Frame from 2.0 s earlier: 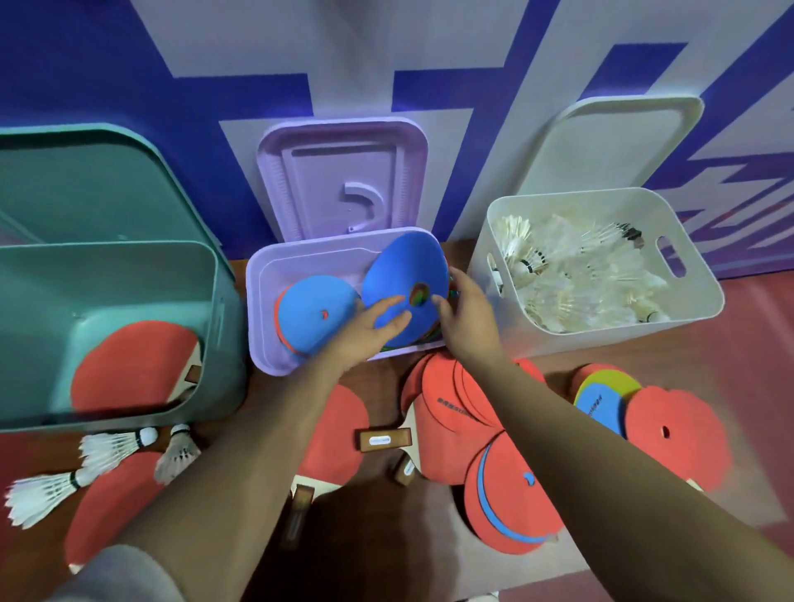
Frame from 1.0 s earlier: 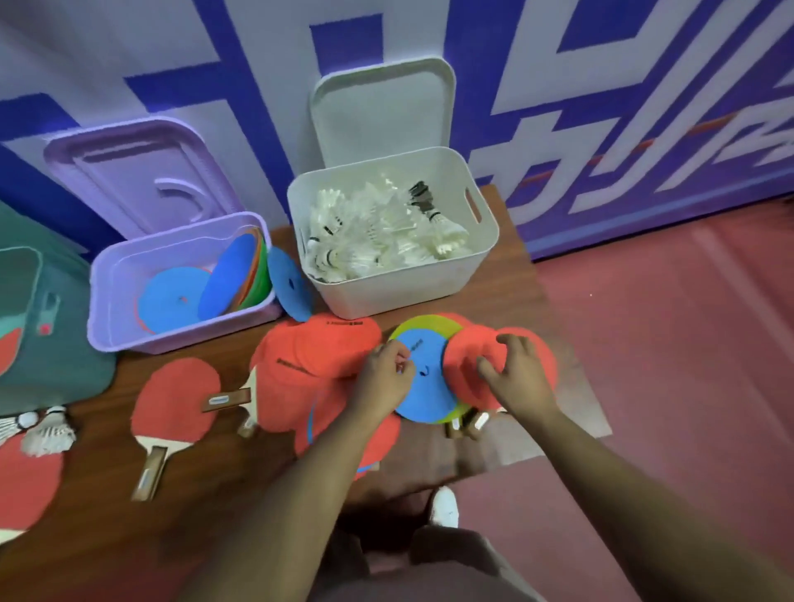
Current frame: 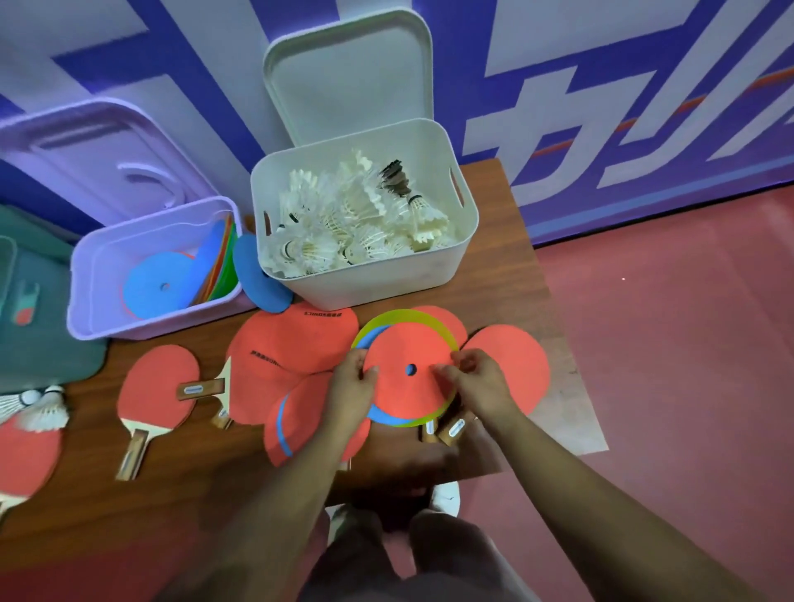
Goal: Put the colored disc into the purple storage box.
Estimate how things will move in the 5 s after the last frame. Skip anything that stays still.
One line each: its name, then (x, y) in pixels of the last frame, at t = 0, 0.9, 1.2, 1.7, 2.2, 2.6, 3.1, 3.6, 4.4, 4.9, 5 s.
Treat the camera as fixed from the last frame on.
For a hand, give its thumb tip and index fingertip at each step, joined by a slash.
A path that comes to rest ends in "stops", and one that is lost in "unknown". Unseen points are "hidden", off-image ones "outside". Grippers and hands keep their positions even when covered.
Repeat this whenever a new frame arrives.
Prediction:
flat red disc: (411, 370) (388, 380) (390, 386) (311, 409) (309, 405) (280, 405) hidden hidden hidden hidden hidden
flat blue disc: (381, 376) (381, 376) (381, 376) (387, 381) (388, 384) (332, 387) (288, 455) (294, 441) (216, 442) (209, 436) (217, 420)
stack of red and blue flat discs: (308, 420) (308, 420) (308, 420) (308, 420) (308, 420) (308, 420) (308, 420) (308, 420) (209, 419) (198, 433) (202, 417)
left hand: (380, 372)/(381, 366) (385, 389)/(348, 375) (385, 389)/(367, 382) (289, 422)/(279, 408) (282, 414)/(274, 402) (262, 410)/(262, 382) (258, 430)/(281, 430) (281, 447)/(265, 420) (201, 452)/(194, 415) (183, 413)/(183, 400) (185, 407)/(189, 387)
right hand: (438, 369)/(452, 361) (406, 376)/(425, 377) (412, 388)/(424, 372) (382, 384)/(427, 362) (387, 384)/(432, 371) (358, 386)/(362, 376) (315, 464)/(329, 446) (311, 457)/(346, 434) (231, 465)/(244, 426) (219, 401)/(250, 382) (236, 385)/(255, 381)

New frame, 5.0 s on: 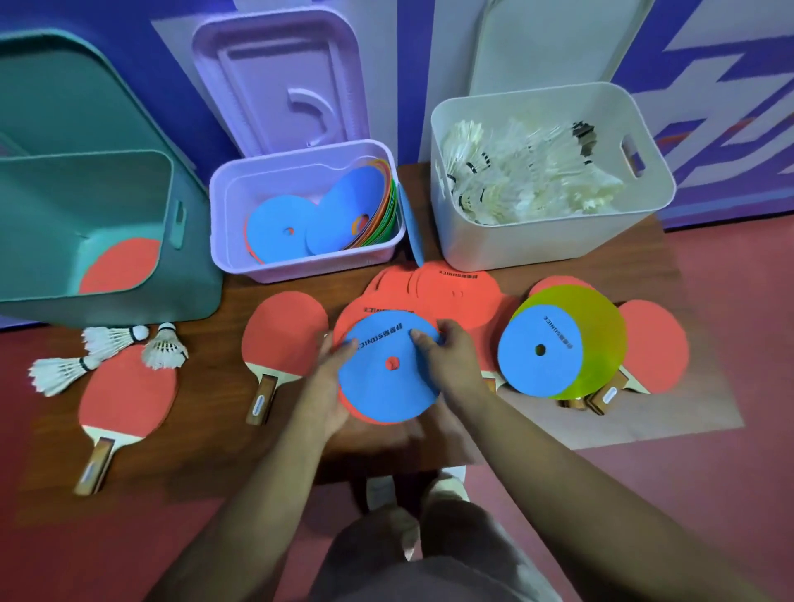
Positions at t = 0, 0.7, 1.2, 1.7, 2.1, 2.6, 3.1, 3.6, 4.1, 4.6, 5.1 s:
flat blue disc: (391, 365) (371, 370) (357, 369) (344, 415) (322, 405) (324, 395) hidden hidden hidden hidden hidden
stack of red and blue flat discs: (382, 359) (362, 367) (352, 368) (337, 386) (303, 371) (307, 357) (304, 344) (299, 342) (288, 348) (238, 380) (273, 347)
flat red disc: (457, 290) (447, 294) (423, 293) (346, 362) (311, 353) (314, 343) (298, 308) hidden hidden hidden hidden
flat red disc: (395, 290) (395, 290) (395, 290) (395, 290) (416, 295) (411, 291) (328, 353) (318, 348) (311, 349) hidden hidden
flat blue disc: (411, 226) (411, 226) (411, 226) (411, 226) (411, 226) (411, 226) (411, 226) (412, 220) (393, 247) (293, 356) (309, 356)
left hand: (367, 347)/(364, 328) (351, 368)/(333, 348) (337, 367)/(322, 345) (301, 345)/(318, 340) (300, 354)/(287, 328) (301, 344)/(290, 319) (302, 325)/(296, 311) (304, 336)/(287, 311) (287, 340)/(277, 315) (224, 356)/(236, 337) (264, 357)/(255, 323)
right hand: (414, 330)/(424, 329) (457, 301)/(486, 282) (445, 300)/(439, 291) (372, 375)/(377, 341) (417, 303)/(458, 303) (422, 287)/(434, 285) (349, 344)/(351, 334) (412, 242)/(417, 245) (398, 248)/(393, 246) (332, 350)/(342, 370) (316, 375)/(321, 336)

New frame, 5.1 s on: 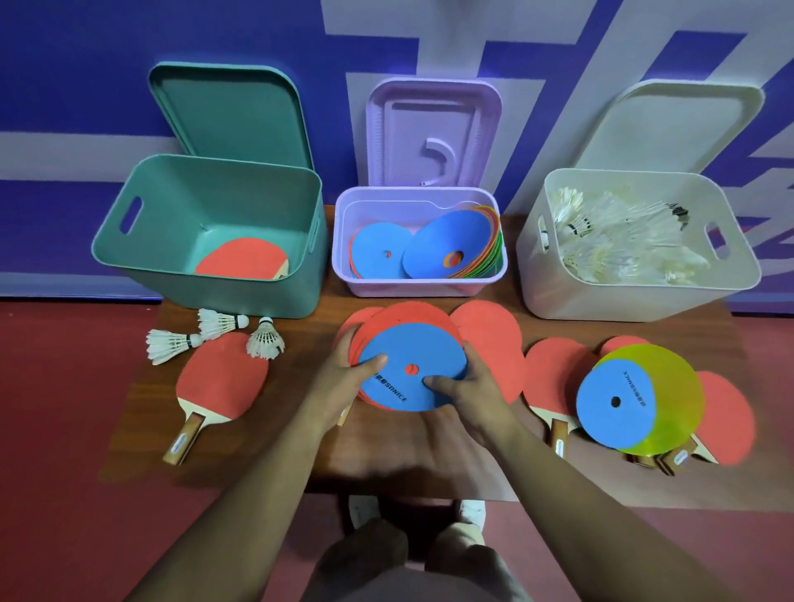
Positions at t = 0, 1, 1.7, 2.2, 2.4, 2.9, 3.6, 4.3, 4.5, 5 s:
flat blue disc: (615, 402) (615, 402) (615, 402) (615, 402) (615, 402) (615, 402) (615, 402) (615, 402) (612, 401) (584, 394)
yellow-green saucer cone: (663, 395) (663, 395) (663, 395) (663, 395) (663, 395) (663, 395) (663, 395) (663, 395) (663, 395) (640, 392)
stack of red and blue flat discs: (404, 351) (458, 376) (394, 224) (365, 235) (368, 233) (373, 231) (361, 224) stops
flat blue disc: (412, 367) (459, 387) (402, 227) (375, 242) (376, 238) (386, 240) (392, 255) (402, 255) stops
left hand: (388, 360)/(375, 329) (448, 388)/(426, 365) (375, 216)/(365, 203) (351, 225)/(356, 204) (349, 223)/(355, 199) (359, 222)/(368, 200) (383, 252)/(378, 237) (592, 399)/(572, 381) (599, 409)/(576, 393) (568, 394)/(582, 384)
right hand: (427, 385)/(434, 351) (490, 387)/(493, 368) (423, 237)/(437, 234) (419, 259)/(423, 260) (421, 269)/(428, 273) (423, 259)/(437, 268) (437, 263)/(449, 267) (667, 411)/(688, 399) (652, 425)/(666, 410) (678, 398)/(677, 403)

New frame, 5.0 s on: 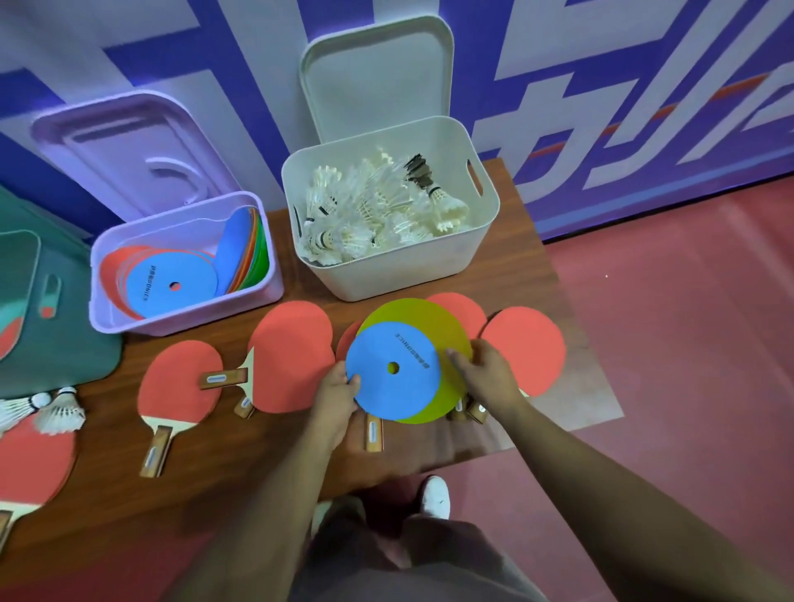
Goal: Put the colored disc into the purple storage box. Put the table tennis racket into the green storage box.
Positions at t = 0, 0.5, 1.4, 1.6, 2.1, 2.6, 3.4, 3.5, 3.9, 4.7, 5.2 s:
flat blue disc: (392, 369) (308, 345) (168, 280) (142, 282) stops
yellow-green saucer cone: (424, 355) (373, 332) (209, 232) (220, 234) (226, 254) stops
red table tennis racket: (282, 374) (282, 374) (282, 374) (282, 374) (282, 374) (287, 370) (277, 368) (277, 369) (285, 377) (232, 380) outside
red table tennis racket: (356, 354) (356, 354) (356, 354) (356, 354) (356, 354) (356, 354) (370, 365) (370, 366) (367, 362) (225, 361) outside
left hand: (359, 378)/(370, 363) (264, 353)/(268, 345) (121, 266)/(106, 251) (198, 261)/(199, 246) (241, 278)/(253, 264) (234, 348)/(242, 336) (250, 384)/(252, 385) (255, 388)/(256, 391) (267, 401)/(249, 381) (149, 392)/(176, 368) outside
right hand: (449, 353)/(459, 355) (405, 331)/(392, 324) (224, 239)/(230, 231) (218, 234)/(230, 227) (242, 263)/(248, 257) (304, 355)/(315, 342) (371, 365)/(400, 356) (373, 367)/(404, 357) (384, 359)/(396, 361) (244, 360)/(256, 332) outside/(23, 325)

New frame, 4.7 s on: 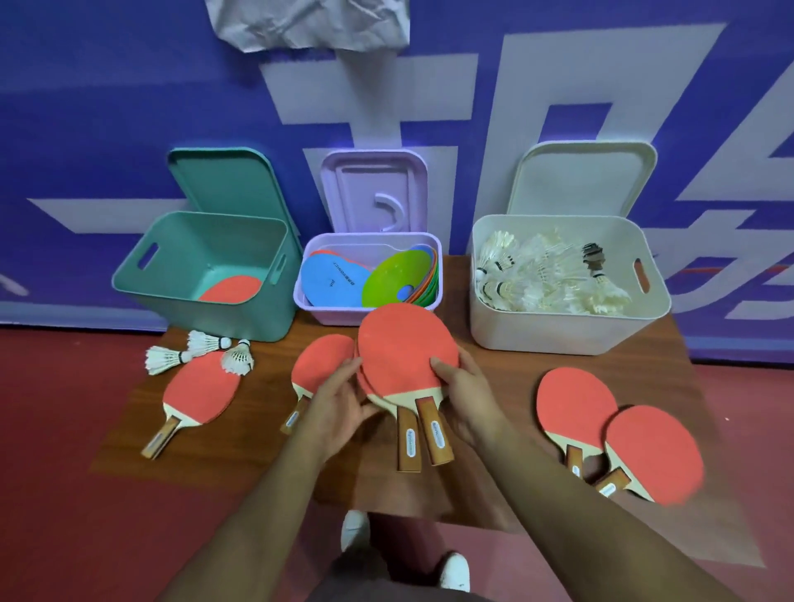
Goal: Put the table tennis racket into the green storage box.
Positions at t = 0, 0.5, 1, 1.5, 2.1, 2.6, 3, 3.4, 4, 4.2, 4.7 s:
red table tennis racket: (397, 376) (233, 304) (207, 260) (220, 298) hidden hidden hidden hidden hidden hidden hidden
red table tennis racket: (408, 357) (233, 283) (196, 244) (213, 282) (205, 289) (205, 289) (205, 289) (205, 289) (205, 289) (205, 289) hidden
red table tennis racket: (321, 367) (321, 367) (321, 367) (321, 367) (321, 367) (323, 373) (303, 377) (248, 309) (198, 261) (219, 270) (174, 272)
red table tennis racket: (200, 391) (200, 391) (200, 391) (200, 391) (200, 391) (202, 394) (185, 390) (101, 306) (122, 224) (147, 230) (193, 236)
left hand: (366, 359)/(374, 349) (200, 285)/(199, 280) (179, 250)/(185, 251) (198, 278)/(196, 282) (163, 408)/(153, 403) (184, 436)/(178, 435) (151, 422)/(162, 419) (100, 342)/(110, 324) (113, 252)/(100, 229) (138, 256)/(130, 236) (158, 235)/(155, 228)
right hand: (428, 361)/(435, 344) (266, 290)/(288, 284) (220, 265)/(236, 254) (228, 290)/(242, 285) (252, 379)/(264, 374) (289, 416)/(301, 426) (289, 415)/(285, 423) (268, 373)/(266, 371) (219, 256)/(214, 263) (225, 267)/(239, 273) (209, 262)/(210, 263)

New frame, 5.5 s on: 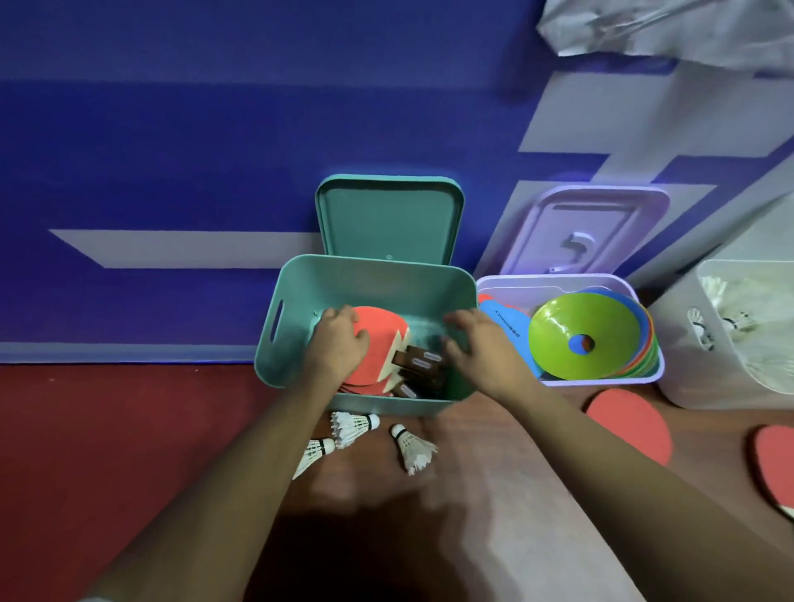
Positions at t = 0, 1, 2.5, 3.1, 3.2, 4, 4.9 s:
red table tennis racket: (373, 346) (426, 361) (426, 361) (426, 361) (426, 361) (426, 361) hidden
red table tennis racket: (630, 427) (622, 440) (749, 462) (689, 471) (683, 476) (666, 457) (363, 341)
red table tennis racket: (775, 467) (775, 467) (716, 448) (660, 455) (653, 460) (619, 421) (358, 317)
red table tennis racket: outside outside outside outside outside (768, 447) (384, 303)
left hand: (358, 331)/(351, 319) (629, 475)/(613, 467) outside (726, 488)/(701, 455) (719, 492)/(692, 458) (714, 501)/(663, 429) (359, 322)/(348, 313)
right hand: (447, 339)/(446, 320) (661, 468)/(658, 477) outside outside outside outside (438, 350)/(457, 329)

